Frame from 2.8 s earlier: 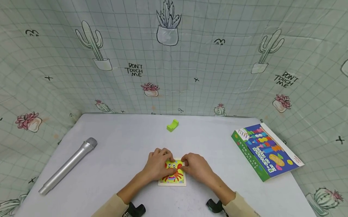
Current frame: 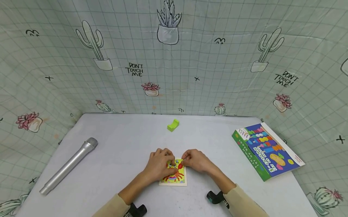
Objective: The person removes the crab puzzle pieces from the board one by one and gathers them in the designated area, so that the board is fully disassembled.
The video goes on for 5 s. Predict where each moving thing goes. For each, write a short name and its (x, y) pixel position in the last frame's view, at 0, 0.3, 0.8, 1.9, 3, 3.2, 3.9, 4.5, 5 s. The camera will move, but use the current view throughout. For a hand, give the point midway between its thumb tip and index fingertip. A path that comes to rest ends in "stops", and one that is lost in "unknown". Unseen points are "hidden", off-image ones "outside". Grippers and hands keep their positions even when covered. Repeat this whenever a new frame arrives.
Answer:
yellow puzzle piece with red crab claw: (181, 165) (180, 164) (181, 164) (210, 162) (214, 161) stops
right hand: (184, 161) (184, 161) (185, 160) (211, 158) (216, 158) stops

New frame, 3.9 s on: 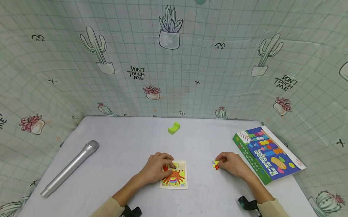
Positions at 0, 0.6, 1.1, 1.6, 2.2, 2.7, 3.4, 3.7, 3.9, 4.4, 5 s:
right hand: (217, 162) (217, 162) (217, 162) (200, 168) (183, 168) (181, 167) stops

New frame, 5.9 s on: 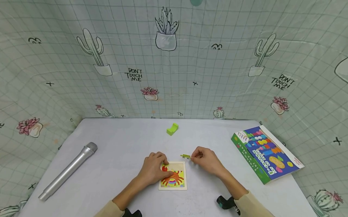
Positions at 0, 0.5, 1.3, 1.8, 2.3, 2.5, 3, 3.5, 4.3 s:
yellow puzzle piece with crab eyes: (185, 157) (203, 158) (204, 164) stops
right hand: (193, 158) (208, 156) (210, 164) (210, 164) (210, 164) (210, 164) (210, 164) (201, 165) (174, 171)

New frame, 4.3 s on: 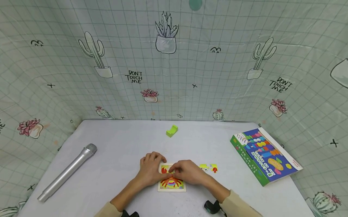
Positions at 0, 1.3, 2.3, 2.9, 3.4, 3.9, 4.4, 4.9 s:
yellow puzzle piece with red crab claw: (164, 169) (164, 169) (164, 169) (164, 169) (164, 169) (177, 161) (193, 167) (195, 167)
right hand: (174, 172) (172, 170) (171, 170) (171, 165) (169, 164) (181, 157) (195, 161) (198, 163)

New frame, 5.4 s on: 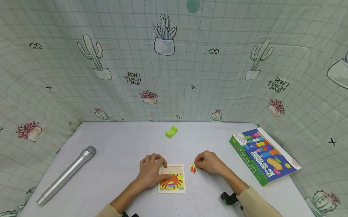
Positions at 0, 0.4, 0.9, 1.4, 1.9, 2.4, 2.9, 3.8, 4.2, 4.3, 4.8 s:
left hand: (170, 171) (170, 171) (170, 171) (170, 171) (171, 171) (175, 174) (175, 176) (175, 178) stops
right hand: (197, 164) (196, 163) (197, 164) (197, 164) (197, 164) (190, 166) (183, 176) stops

